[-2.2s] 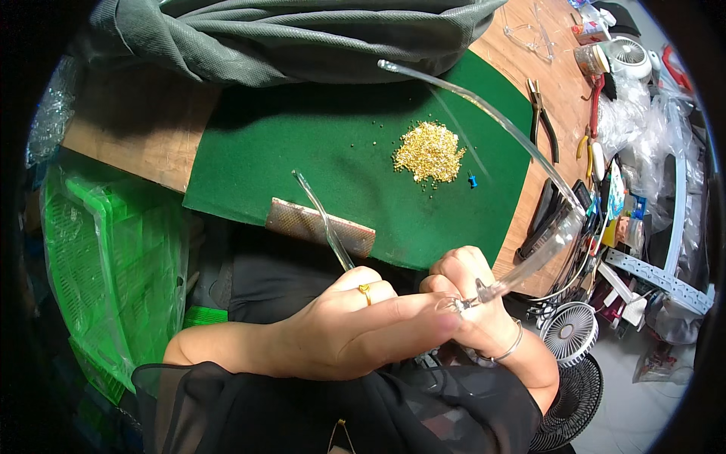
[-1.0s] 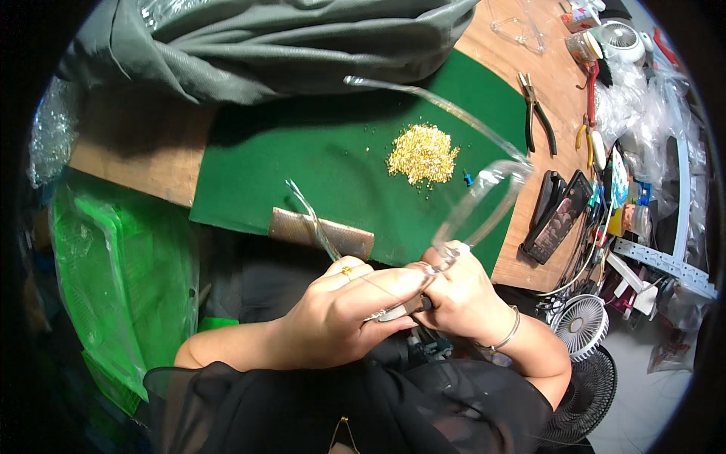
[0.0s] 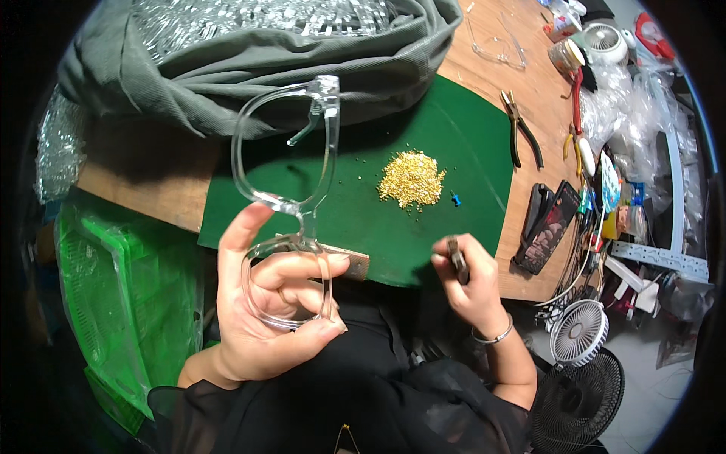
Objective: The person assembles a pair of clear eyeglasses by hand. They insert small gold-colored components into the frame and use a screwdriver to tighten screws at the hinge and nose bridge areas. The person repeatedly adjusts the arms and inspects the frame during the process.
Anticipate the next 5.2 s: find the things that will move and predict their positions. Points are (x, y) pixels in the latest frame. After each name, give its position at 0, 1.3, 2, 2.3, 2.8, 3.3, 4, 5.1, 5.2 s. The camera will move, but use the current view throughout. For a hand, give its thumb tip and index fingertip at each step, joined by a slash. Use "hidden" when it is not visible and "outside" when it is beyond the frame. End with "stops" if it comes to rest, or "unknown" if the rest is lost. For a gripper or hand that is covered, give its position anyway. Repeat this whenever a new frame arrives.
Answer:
clear eyeglass frame: (302, 222) (388, 312) (391, 312) (396, 318) (397, 320) (396, 318) (394, 316) (362, 321) (362, 321)
rusty pliers with white padded jaw: (458, 261) (457, 327) (467, 331) (456, 341) (465, 345) (461, 339) (462, 340) (408, 328) (409, 327)
left hand: (333, 325)/(249, 195) (398, 354)/(400, 308) (397, 359)/(401, 303) (389, 361)/(398, 311) (393, 366)/(403, 314) (395, 356)/(399, 314) (391, 358)/(398, 316) (360, 356)/(375, 325) (361, 357)/(375, 325)
right hand: (437, 264)/(441, 249) (404, 310)/(418, 302) (402, 321)/(416, 305) (403, 324)/(415, 311) (404, 329)/(415, 313) (402, 328)/(413, 310) (402, 333)/(418, 308) (407, 341)/(410, 319) (409, 341)/(408, 316)

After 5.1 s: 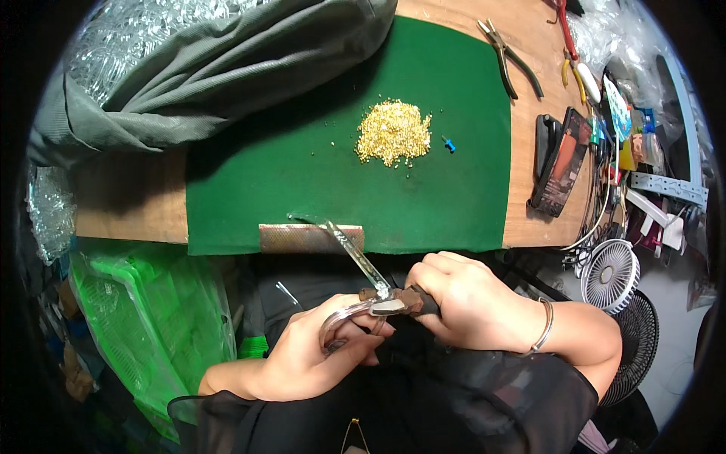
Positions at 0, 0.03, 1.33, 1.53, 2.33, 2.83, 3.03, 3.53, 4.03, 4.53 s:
clear eyeglass frame: (363, 304) (363, 305) (364, 342) (364, 340) (361, 334) (294, 351) (307, 373) (312, 357) (341, 315) (363, 293)
rusty pliers with white padded jaw: (417, 302) (418, 301) (409, 320) (404, 317) (402, 311) (429, 231) (432, 211) (455, 200) (457, 175) (418, 171)
left hand: (367, 343)/(378, 306) (368, 344)/(378, 306) (400, 375)/(371, 327) (398, 355)/(363, 323) (392, 339)/(361, 314) (326, 376)/(322, 337) (298, 344)/(319, 300) (301, 308)/(329, 276) (340, 341)/(352, 298) (378, 314)/(371, 284)
right hand: (420, 317)/(418, 292) (421, 316)/(415, 290) (413, 303)/(413, 291) (408, 303)/(406, 288) (396, 286)/(409, 283) (432, 234)/(424, 219) (421, 218)/(423, 209) (433, 211)/(430, 201) (444, 195)/(444, 178) (419, 185)/(420, 170)

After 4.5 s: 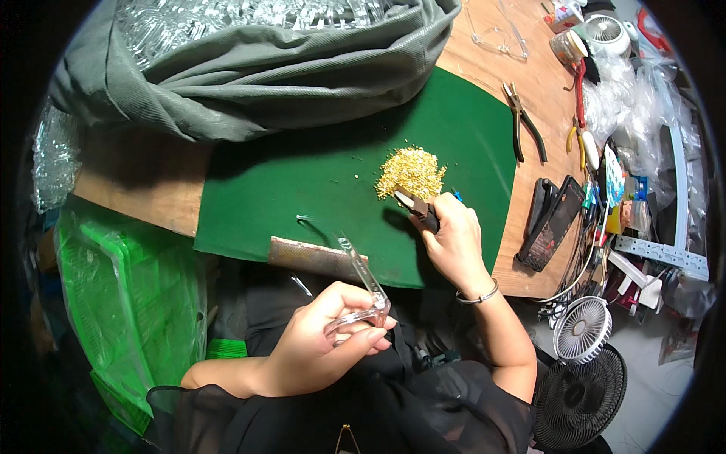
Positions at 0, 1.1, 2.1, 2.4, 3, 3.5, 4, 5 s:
clear eyeglass frame: (365, 313) (385, 327) (381, 334) (364, 339) (346, 353) (347, 352) (348, 359) (345, 367)
rusty pliers with white padded jaw: (423, 211) (460, 354) (455, 348) (453, 334) (398, 341) (394, 343) (393, 348) (386, 353)
left hand: (376, 334)/(374, 306) (398, 351)/(392, 330) (389, 353)/(388, 332) (374, 362)/(375, 338) (362, 367)/(356, 355) (362, 366)/(359, 351) (359, 369)/(356, 353) (360, 374)/(348, 361)
right hand: (421, 223)/(425, 210) (388, 334)/(401, 321) (384, 338)/(399, 322) (405, 323)/(413, 305) (404, 352)/(393, 323) (405, 352)/(392, 325) (401, 351)/(395, 333) (393, 356)/(394, 343)

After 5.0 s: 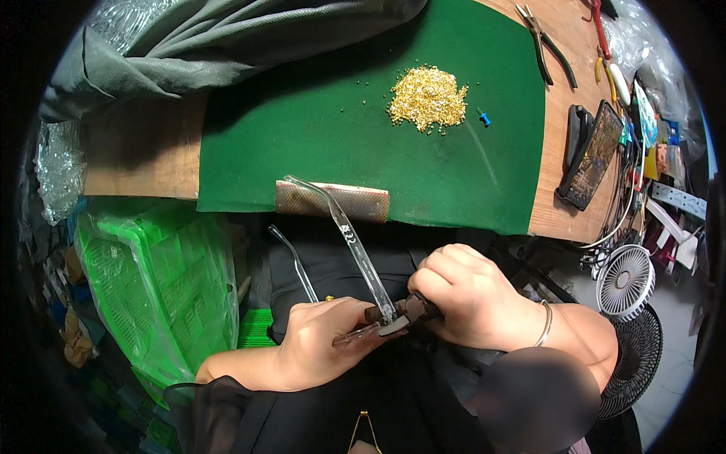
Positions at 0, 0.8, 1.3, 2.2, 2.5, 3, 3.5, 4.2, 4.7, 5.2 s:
clear eyeglass frame: (370, 327) (371, 334) (340, 306) (323, 341) (352, 312) (363, 310) (352, 296) (324, 200) (324, 228) (325, 202)
rusty pliers with white padded jaw: (416, 308) (417, 310) (465, 202) (452, 242) (428, 275) (414, 284) (401, 277) (595, 190) (480, 146) (443, 140)
left hand: (388, 334)/(373, 320) (380, 335)/(375, 317) (365, 317)/(363, 288) (338, 363)/(348, 354) (377, 318)/(367, 301) (381, 305)/(365, 293) (363, 295)/(352, 287) (287, 237)/(296, 173) (335, 294)/(294, 164) (348, 270)/(320, 168)
right hand: (425, 310)/(425, 294) (428, 298)/(433, 292) (447, 225)/(441, 196) (435, 237)/(437, 229) (434, 273)/(419, 248) (423, 283)/(411, 255) (411, 273)/(411, 252) (586, 197)/(600, 178) (476, 157)/(480, 142) (451, 155)/(455, 140)

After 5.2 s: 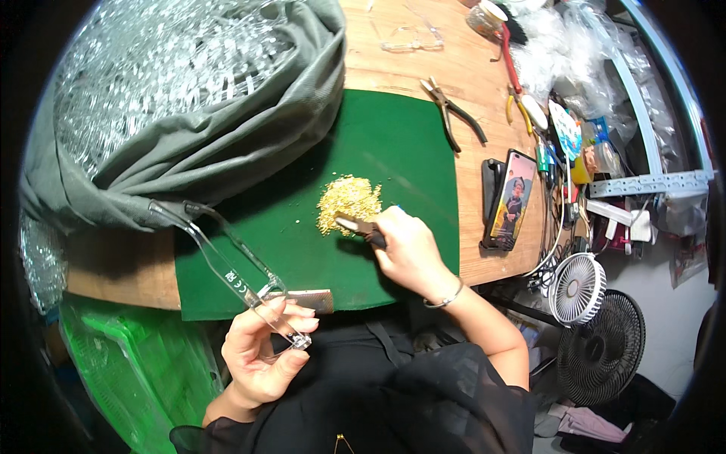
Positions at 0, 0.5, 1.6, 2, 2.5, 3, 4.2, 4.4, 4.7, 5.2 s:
clear eyeglass frame: (281, 316) (300, 323) (306, 312) (303, 323) (325, 328) (324, 341) (325, 355) stops
rusty pliers with white padded jaw: (369, 232) (357, 233) (395, 217) (397, 223) (420, 337) (429, 356) (428, 375) (426, 378) (425, 371) (427, 367)
left hand: (306, 358)/(273, 291) (327, 358)/(290, 297) (354, 340)/(334, 290) (347, 349)/(324, 295) (363, 350)/(345, 290) (369, 365)/(354, 309) (371, 380)/(357, 321) stops
right hand: (378, 242)/(379, 230) (371, 244)/(374, 231) (380, 231)/(386, 223) (386, 235)/(390, 225) (361, 331)/(364, 324) (362, 347)/(368, 341) (365, 364)/(367, 358) stops

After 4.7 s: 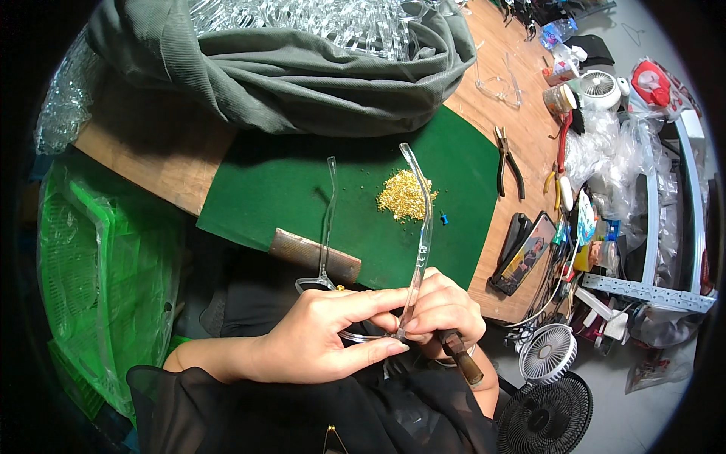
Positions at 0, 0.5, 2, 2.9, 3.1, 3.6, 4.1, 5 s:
clear eyeglass frame: (363, 311) (364, 309) (355, 310) (360, 302) (340, 284) (357, 282) (374, 299) (370, 306)
rusty pliers with white padded jaw: (455, 351) (459, 347) (401, 336) (411, 323) (440, 279) (417, 238) (466, 333) (467, 337)
left hand: (394, 350)/(410, 289) (395, 350)/(411, 290) (372, 348)/(401, 291) (367, 339)/(393, 276) (358, 341)/(370, 270) (382, 344)/(395, 268) (397, 341)/(414, 276) (397, 345)/(413, 284)
right hand: (393, 334)/(407, 323) (394, 334)/(408, 322) (385, 350)/(406, 342) (398, 347)/(399, 327) (436, 285)/(435, 270) (414, 246)/(418, 230) (409, 316)/(422, 309) (406, 325)/(417, 318)

